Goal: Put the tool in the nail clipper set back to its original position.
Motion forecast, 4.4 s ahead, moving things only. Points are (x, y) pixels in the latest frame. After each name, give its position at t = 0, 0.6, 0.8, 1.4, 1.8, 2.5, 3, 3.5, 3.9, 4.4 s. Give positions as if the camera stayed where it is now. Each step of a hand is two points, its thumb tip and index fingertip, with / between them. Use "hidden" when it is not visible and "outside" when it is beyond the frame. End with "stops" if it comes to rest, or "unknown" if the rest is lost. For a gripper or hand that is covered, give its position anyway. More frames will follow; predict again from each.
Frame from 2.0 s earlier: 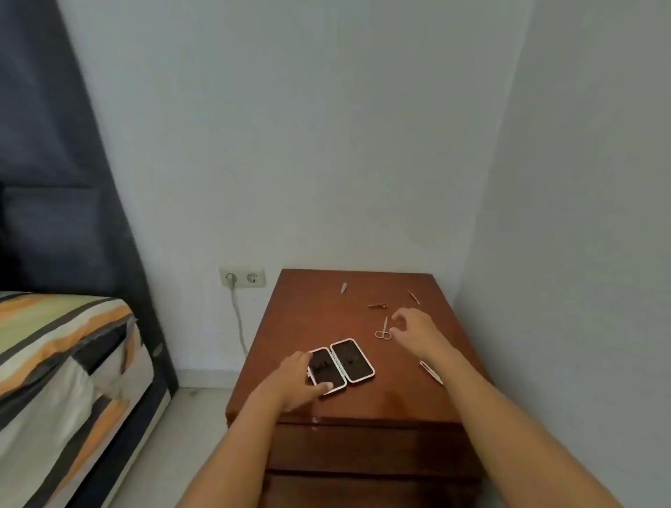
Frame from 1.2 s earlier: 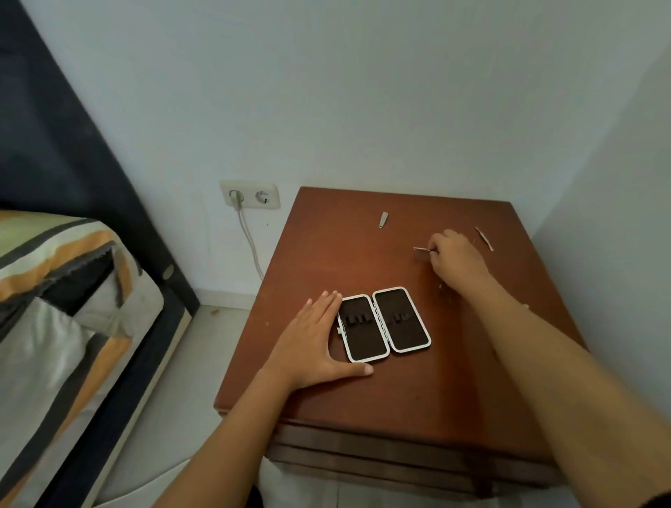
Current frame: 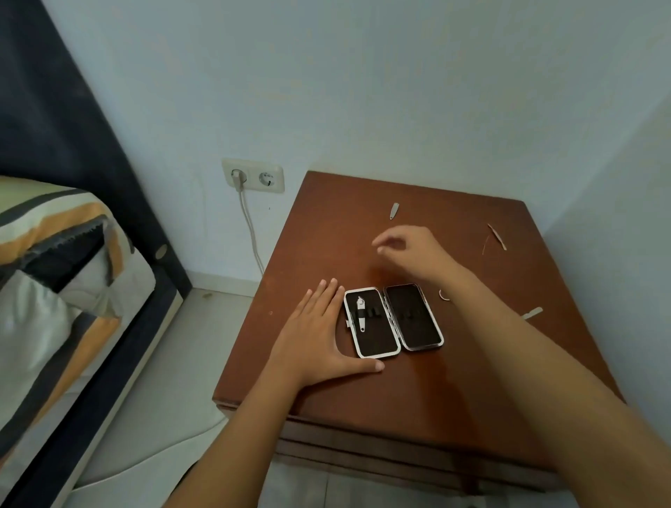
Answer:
straight nail clipper: (394, 211) (389, 225) (391, 239) (377, 307) (379, 311) (384, 319) stops
small scissors: (445, 292) (445, 292) (445, 292) (445, 292) (445, 292) (454, 287) (454, 293) (445, 296) (397, 333) (397, 346)
left hand: (383, 365)/(344, 277) (382, 361)/(344, 275) (382, 363)/(343, 277) (381, 364)/(346, 277) (381, 364)/(347, 280) (383, 367)/(348, 282) (382, 366)/(348, 281) (381, 366)/(349, 282) (383, 371)/(356, 289) (387, 374)/(358, 293)
right hand: (381, 247)/(373, 243) (393, 228)/(384, 224) (390, 240)/(382, 236) (364, 295)/(365, 288) (382, 322)/(370, 294) (458, 300)/(452, 286) (467, 312)/(458, 309) (459, 304)/(459, 310) (407, 340)/(409, 353) (410, 351)/(416, 367)

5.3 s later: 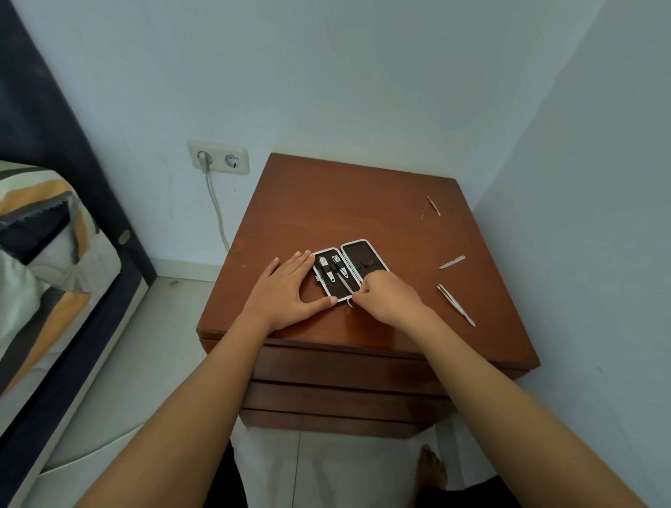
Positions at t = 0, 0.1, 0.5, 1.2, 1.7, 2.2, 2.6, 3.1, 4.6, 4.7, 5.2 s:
small scissors: (348, 289) (347, 289) (336, 281) stops
metal tweezers: (456, 305) (456, 305) (456, 305) (446, 295) (368, 232) (359, 253) (363, 262) (368, 266) stops
flat nail file: (452, 262) (452, 262) (452, 262) (452, 262) (452, 262) (452, 262) (452, 262) (452, 261) (368, 276) stops
right hand: (359, 293)/(371, 300) (359, 291)/(371, 299) (346, 286)/(344, 284) (448, 294)/(442, 293) (363, 224)/(364, 205) (354, 254)/(351, 241) (369, 276)/(364, 258) (434, 273)/(441, 264) (374, 279)/(370, 277) (370, 277)/(367, 275) (369, 283)/(365, 273)

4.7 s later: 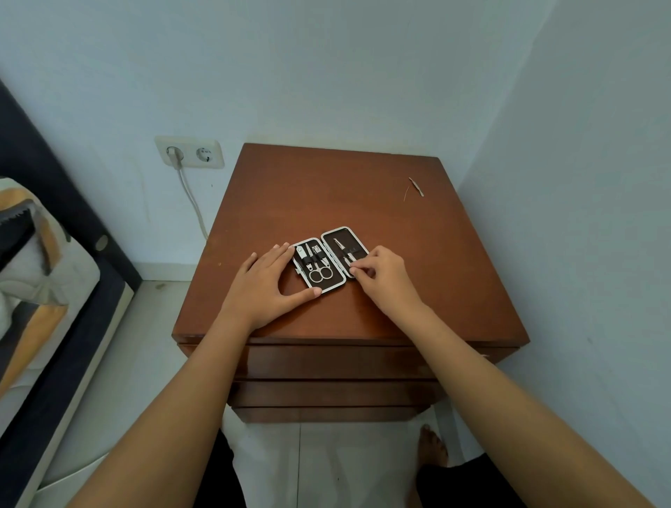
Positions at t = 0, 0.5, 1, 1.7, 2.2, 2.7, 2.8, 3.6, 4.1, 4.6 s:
metal cuticle pusher: (416, 186) (416, 186) (416, 186) (416, 186) (415, 185) (422, 232) (424, 243) (376, 256) (368, 260) (356, 247)
right hand: (353, 265)/(350, 263) (351, 272)/(347, 262) (353, 275)/(348, 256) (402, 238)/(407, 223) (406, 207)/(418, 192) (428, 251)/(427, 240) (433, 260)/(432, 249) (384, 258)/(377, 255) (377, 265)/(372, 259) (368, 264)/(362, 246)

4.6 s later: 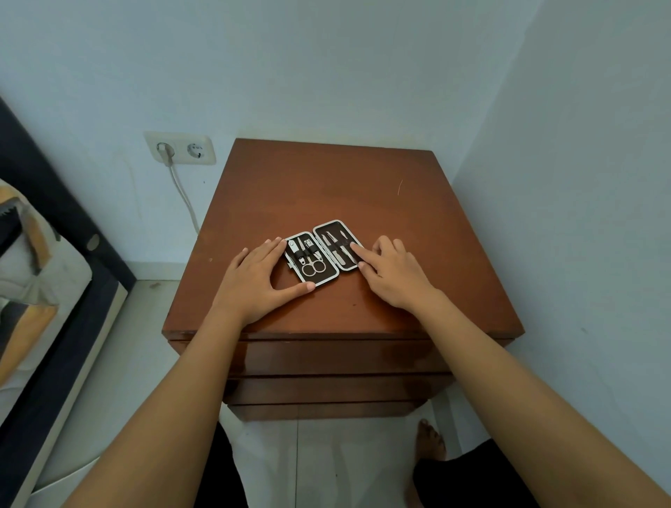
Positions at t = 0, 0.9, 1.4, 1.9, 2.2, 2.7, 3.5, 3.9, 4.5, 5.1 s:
thin metal ear pick: (399, 186) (399, 186) (398, 190) (404, 242) (398, 243) (357, 250) (346, 248) (343, 243) (345, 242) (344, 235)
right hand: (361, 258)/(355, 239) (386, 226)/(393, 209) (382, 208)/(393, 196) (404, 251)/(403, 246) (405, 246)/(406, 248) (367, 252)/(364, 257) (355, 245)/(353, 251) (350, 259)/(348, 242) (351, 257)/(348, 244) (372, 230)/(370, 240)

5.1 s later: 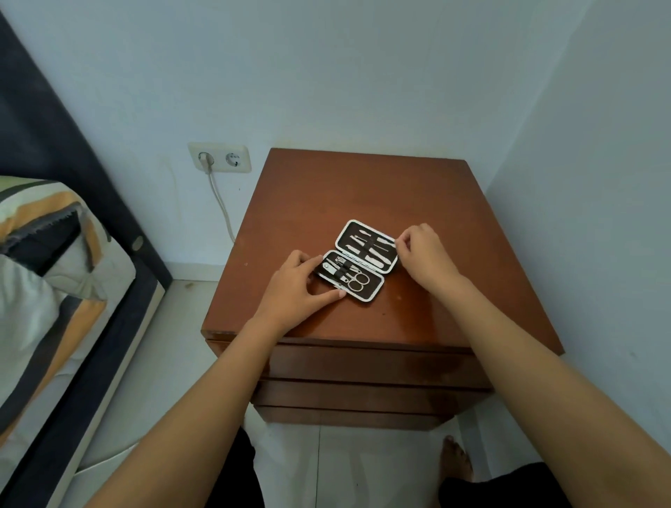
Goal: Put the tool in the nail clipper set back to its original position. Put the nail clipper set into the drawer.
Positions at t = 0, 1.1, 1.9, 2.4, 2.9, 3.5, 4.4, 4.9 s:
checkered manicure case: (359, 261) (368, 272) (368, 272) (368, 272) (368, 272) (356, 273) (366, 414) outside
wooden drawer: (372, 367) (372, 367) (374, 386) (371, 480) (376, 486) (376, 486) (376, 486) (380, 478)
left hand: (347, 290)/(326, 251) (321, 284)/(310, 270) (209, 363)/(200, 352) (181, 492)/(154, 468) (285, 360)/(258, 311) (310, 284)/(291, 248) (316, 335)/(296, 299) (347, 505)/(344, 452)
right hand: (403, 240)/(400, 250) (429, 290)/(426, 285) (567, 392)/(566, 374) outside/(608, 491) (473, 371)/(474, 327) (344, 286)/(347, 246) (358, 424)/(356, 376) outside/(397, 479)

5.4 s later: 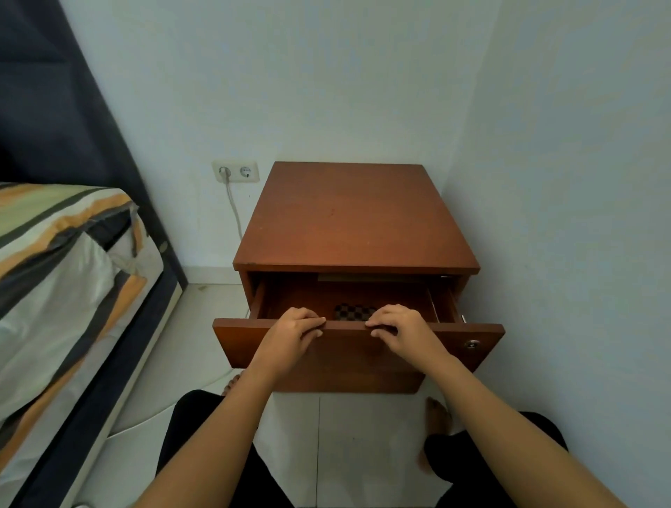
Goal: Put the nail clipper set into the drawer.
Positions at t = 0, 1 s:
wooden drawer: (358, 346) (352, 298)
left hand: (319, 329)/(324, 315) (322, 277)/(317, 261)
right hand: (373, 331)/(365, 322) (372, 281)/(367, 266)

